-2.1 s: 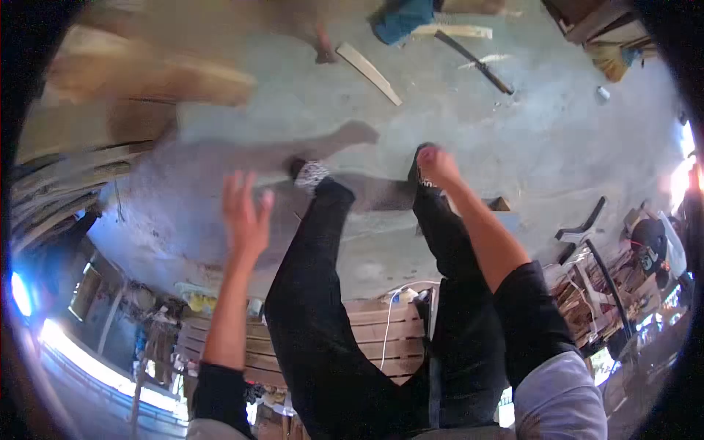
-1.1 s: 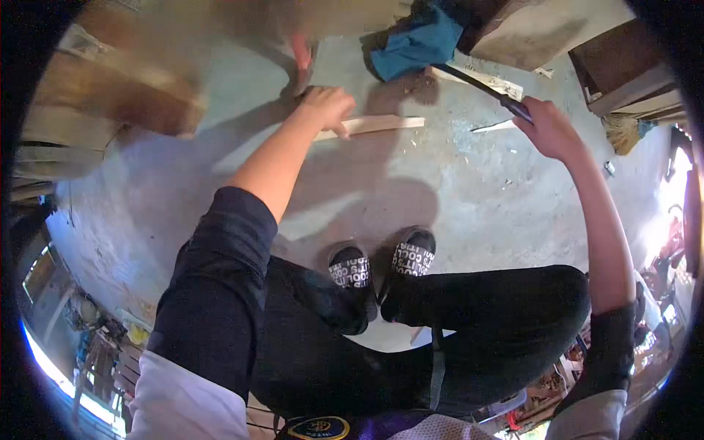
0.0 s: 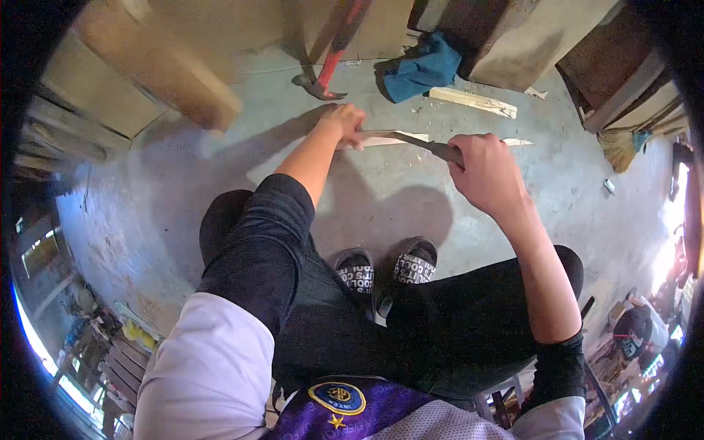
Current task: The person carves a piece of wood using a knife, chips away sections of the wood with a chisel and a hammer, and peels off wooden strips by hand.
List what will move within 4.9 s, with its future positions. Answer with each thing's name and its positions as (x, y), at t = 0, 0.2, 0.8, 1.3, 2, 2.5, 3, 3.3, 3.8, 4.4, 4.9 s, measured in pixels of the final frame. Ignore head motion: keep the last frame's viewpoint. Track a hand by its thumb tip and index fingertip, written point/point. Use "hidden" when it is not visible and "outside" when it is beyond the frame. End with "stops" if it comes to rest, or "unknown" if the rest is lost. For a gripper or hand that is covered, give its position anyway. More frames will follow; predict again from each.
metal chisel with dark handle: (436, 148) (429, 152) (414, 177) (410, 144) (412, 131) (414, 124) (405, 137) (405, 138) (418, 135) (410, 128) (415, 119)
red-handled claw hammer: (339, 46) (339, 46) (339, 46) (339, 46) (339, 46) (339, 46) (349, 88) (348, 109) hidden outside outside
flat tapered piece of wood: (380, 139) (378, 139) (376, 140) (375, 138) (357, 143) stops
teal cloth: (424, 69) (424, 69) (424, 69) (424, 69) (424, 69) (433, 66) (464, 115) stops
left hand: (356, 149)/(355, 128) (358, 147)/(355, 127) (356, 149)/(350, 129) (357, 148)/(349, 129) (423, 153)/(420, 132) (424, 135)/(420, 123) (413, 137)/(414, 139) (425, 139)/(416, 133) (433, 136)/(423, 143) (427, 132)/(419, 134) (424, 128)/(410, 137)
right hand: (460, 161)/(461, 157) (454, 163)/(460, 162) (439, 194)/(442, 190) (435, 132)/(439, 126) (386, 139)/(398, 130) (414, 89)/(412, 78) (405, 76)/(400, 60) (383, 93)/(393, 81) (500, 210)/(494, 233) (461, 287)/(459, 292) (477, 317)/(471, 316)

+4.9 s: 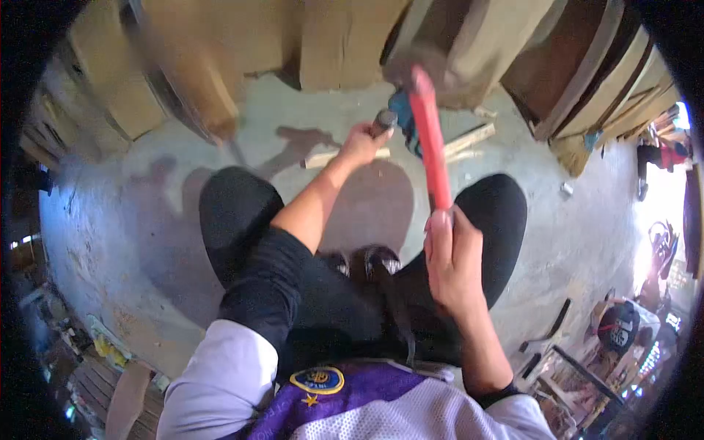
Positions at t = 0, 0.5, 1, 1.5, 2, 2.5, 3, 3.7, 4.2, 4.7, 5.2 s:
metal chisel with dark handle: (382, 123) (364, 124) (358, 110) (352, 112) (356, 116) (356, 118) (365, 128) (351, 119) (344, 104) (287, 120) (289, 115)
red-handled claw hammer: (436, 170) (457, 186) (442, 180) (447, 175) (442, 168) (460, 178) (416, 187) (500, 138) (418, 167) (388, 145) (378, 145)
left hand: (389, 133)/(378, 142) (380, 137)/(369, 145) (380, 116)/(371, 116) (374, 115)/(363, 119) (372, 118)/(366, 125) (374, 121)/(365, 127) (381, 127)/(373, 135) (370, 118)/(360, 129) (369, 104)/(354, 117) (315, 109)/(306, 127) (312, 107)/(306, 119)
right hand: (434, 213)/(433, 231) (430, 210)/(424, 229) (432, 201)/(421, 229) (427, 193)/(418, 221) (433, 197)/(421, 223) (454, 206)/(442, 229) (429, 205)/(426, 233) (465, 195)/(472, 180) (425, 189)/(432, 195) (395, 165)/(400, 177) (392, 168)/(398, 183)

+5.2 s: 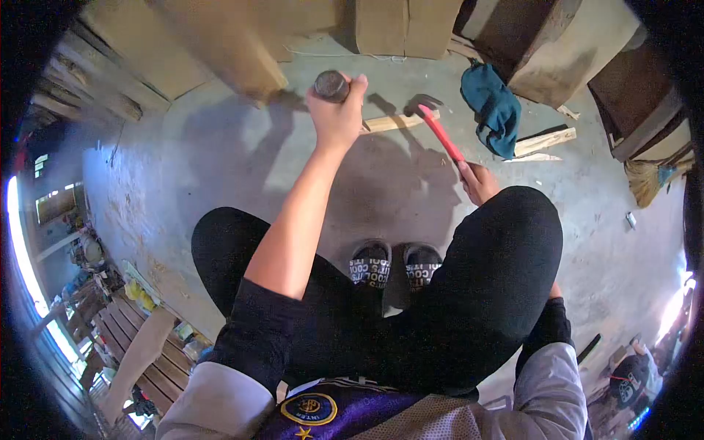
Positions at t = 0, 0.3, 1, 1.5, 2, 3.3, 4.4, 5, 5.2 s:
metal chisel with dark handle: (331, 87) (353, 85) (363, 86) (352, 83) (370, 92) (344, 99) (334, 104) (311, 92) (293, 90)
red-handled claw hammer: (445, 141) (441, 142) (582, 67) (417, 151) (477, 136) (389, 161) (397, 136) (397, 148) (399, 145)
left hand: (363, 78)/(353, 93) (385, 81)/(371, 96) (388, 91)/(372, 96) (381, 80)/(368, 89) (391, 96)/(383, 98) (372, 100)/(363, 104) (365, 105)/(350, 118) (339, 86)/(331, 96) (317, 78)/(313, 89)
right hand: (458, 162)/(462, 180) (452, 164)/(462, 171) (551, 184)/(556, 163) (436, 207)/(448, 216) (446, 243)/(449, 242) (407, 210)/(422, 224) (401, 192)/(416, 207) (394, 151)/(409, 178) (398, 147)/(409, 174)

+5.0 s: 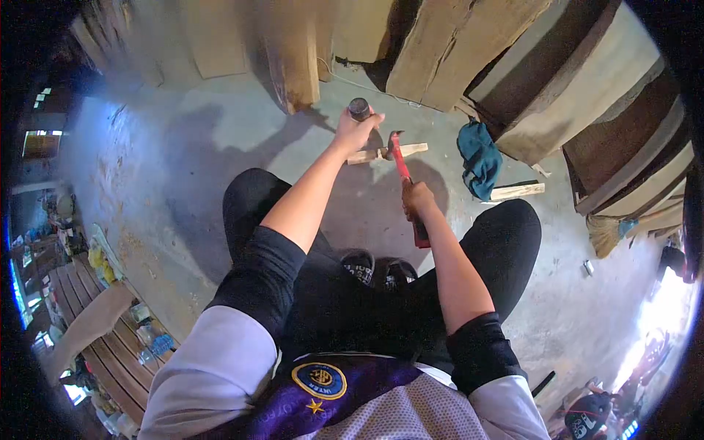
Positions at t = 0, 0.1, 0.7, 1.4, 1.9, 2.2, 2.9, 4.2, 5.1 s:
metal chisel with dark handle: (360, 111) (351, 105) (361, 116) (370, 117) (371, 116) (376, 117) (374, 120) (359, 129) (360, 136)
red-handled claw hammer: (404, 174) (405, 172) (401, 172) (405, 172) (403, 172) (403, 171) (433, 176) (404, 172) (393, 183)
left hand: (382, 114)/(374, 119) (372, 103)/(365, 109) (381, 124)/(373, 125) (391, 125)/(381, 129) (392, 124)/(383, 128) (394, 128)/(386, 130) (388, 131)/(380, 133) (382, 136)/(376, 136) (383, 144)/(376, 144)
right hand: (401, 175)/(407, 199) (403, 173)/(408, 196) (400, 174)/(407, 200) (403, 174)/(409, 198) (401, 175)/(407, 200) (402, 177)/(409, 199) (437, 205)/(440, 223) (420, 205)/(427, 206) (406, 219)/(416, 222)

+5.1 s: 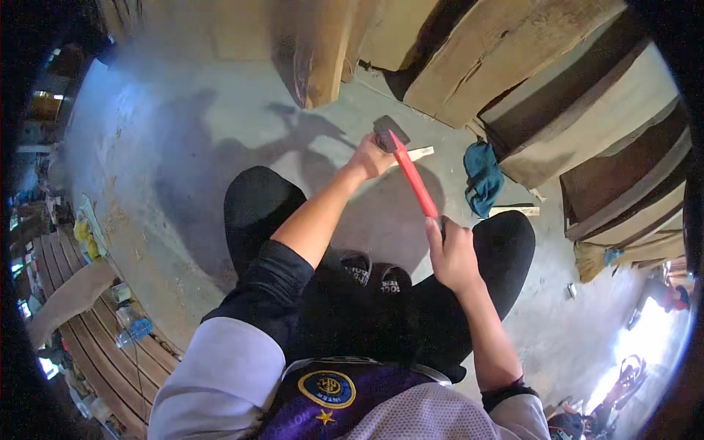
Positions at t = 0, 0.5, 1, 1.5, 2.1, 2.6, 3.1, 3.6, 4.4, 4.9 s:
metal chisel with dark handle: (383, 142) (388, 139) (402, 130) (415, 127) (410, 128) (412, 131) (413, 131) (408, 131) (399, 131) (386, 121)
red-handled claw hammer: (420, 192) (458, 189) (417, 188) (432, 183) (429, 183) (482, 189) (506, 179) (472, 182) (466, 145) (419, 174)
left hand: (404, 153)/(397, 152) (403, 151)/(393, 150) (422, 138)/(409, 141) (429, 135)/(420, 137) (426, 132)/(416, 139) (426, 137)/(416, 143) (429, 139)/(418, 146) (426, 136)/(416, 144) (419, 135)/(412, 140) (406, 122)/(400, 128)
right hand: (430, 227)/(436, 231) (461, 213)/(455, 236) (419, 190)/(419, 210) (432, 186)/(438, 202) (428, 187)/(433, 204) (481, 219)/(473, 238) (499, 217)/(488, 237) (480, 213)/(482, 223) (470, 156)/(468, 181) (421, 175)/(424, 196)

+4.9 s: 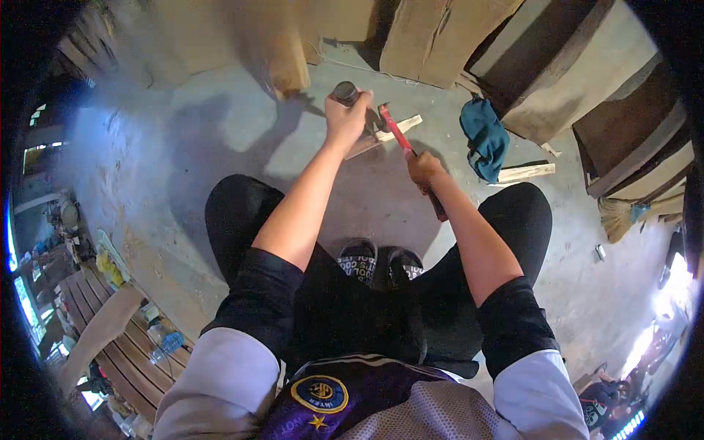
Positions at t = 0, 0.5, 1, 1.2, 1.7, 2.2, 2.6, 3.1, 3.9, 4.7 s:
metal chisel with dark handle: (347, 96) (357, 93) (368, 98) (366, 97) (367, 101) (388, 104) (389, 105) (387, 107) (376, 109) (384, 93)
red-handled claw hammer: (405, 146) (406, 146) (406, 148) (405, 147) (412, 143) (432, 164) (459, 159) (440, 171) (539, 91) (434, 153)
left hand: (370, 92)/(365, 100) (381, 91)/(377, 100) (393, 97)/(386, 107) (391, 94)/(384, 104) (391, 99)/(384, 110) (406, 107)/(399, 109) (404, 107)/(399, 110) (406, 102)/(403, 105) (402, 110)/(393, 115) (409, 91)/(398, 106)
right hand: (405, 146)/(417, 169) (405, 150)/(417, 170) (403, 149)/(417, 174) (403, 150)/(417, 170) (412, 141)/(420, 162) (439, 187)/(442, 209) (459, 204)/(451, 227) (449, 200)/(451, 222) (552, 101)/(546, 131) (444, 166)/(451, 184)

